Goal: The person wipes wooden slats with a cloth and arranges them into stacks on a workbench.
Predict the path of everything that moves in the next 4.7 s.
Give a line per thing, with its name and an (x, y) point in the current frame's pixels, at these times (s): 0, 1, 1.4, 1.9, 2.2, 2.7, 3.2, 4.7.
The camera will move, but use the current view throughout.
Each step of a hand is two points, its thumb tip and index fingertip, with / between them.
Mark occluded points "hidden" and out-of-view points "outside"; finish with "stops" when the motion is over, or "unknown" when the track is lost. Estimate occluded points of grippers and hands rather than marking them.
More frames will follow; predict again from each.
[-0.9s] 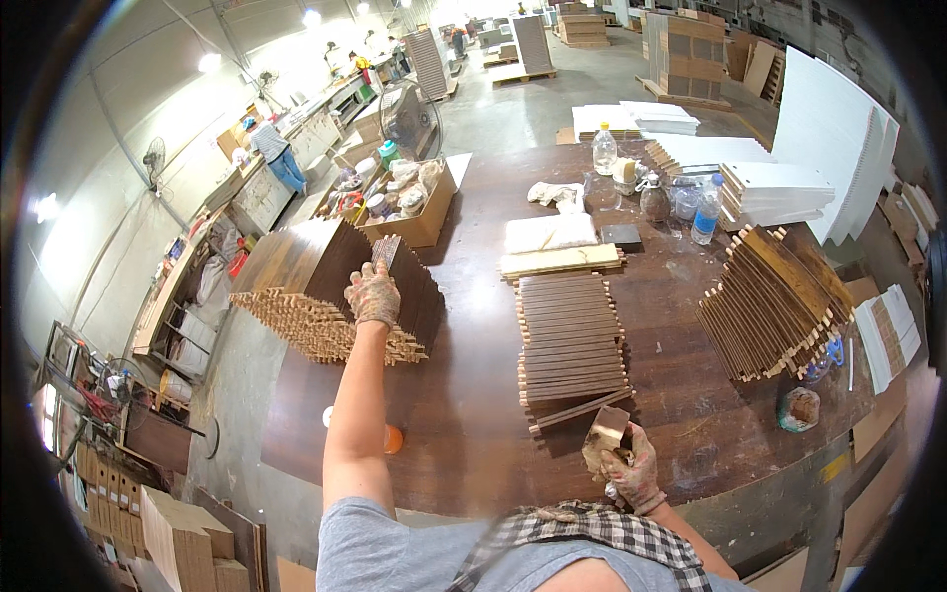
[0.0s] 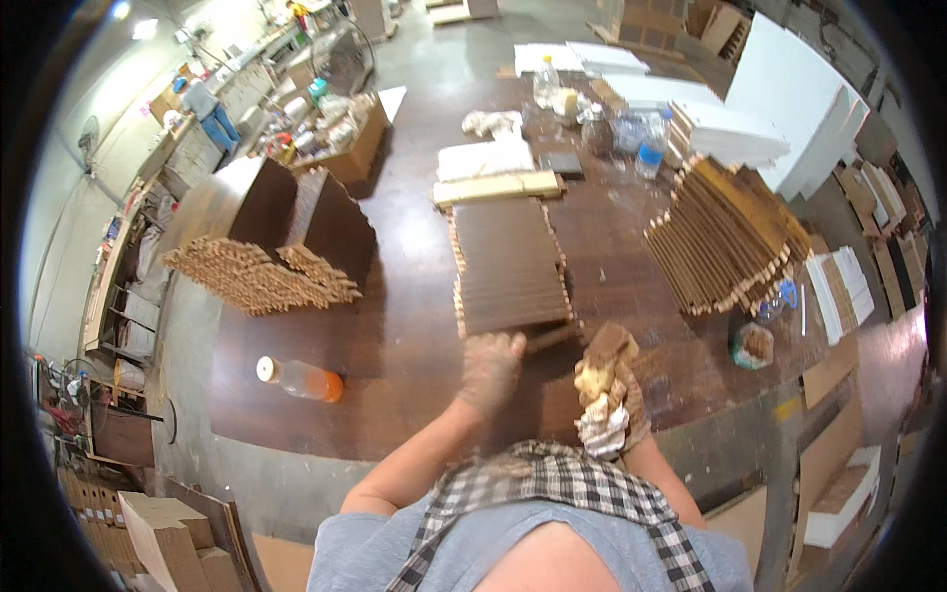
dark brown wooden slat: (542, 340) (474, 395) (435, 389) (450, 420) (446, 421) (411, 437) (395, 489) (179, 491)
stained cloth with brown sanding block: (604, 385) (555, 397) (478, 420) (470, 369) (477, 371) (443, 372) (387, 461) (163, 465)
left hand: (515, 361)/(517, 344) (459, 380)/(489, 372) (410, 378)/(463, 363) (437, 403)/(472, 388) (442, 407)/(466, 391) (382, 413)/(435, 402) (388, 489)/(405, 469) (185, 499)/(184, 481)
right hand: (623, 362)/(590, 361) (563, 385)/(551, 368) (484, 428)/(476, 378) (487, 387)/(486, 333) (477, 386)/(484, 334) (446, 384)/(448, 335) (383, 465)/(367, 420) (157, 462)/(159, 463)

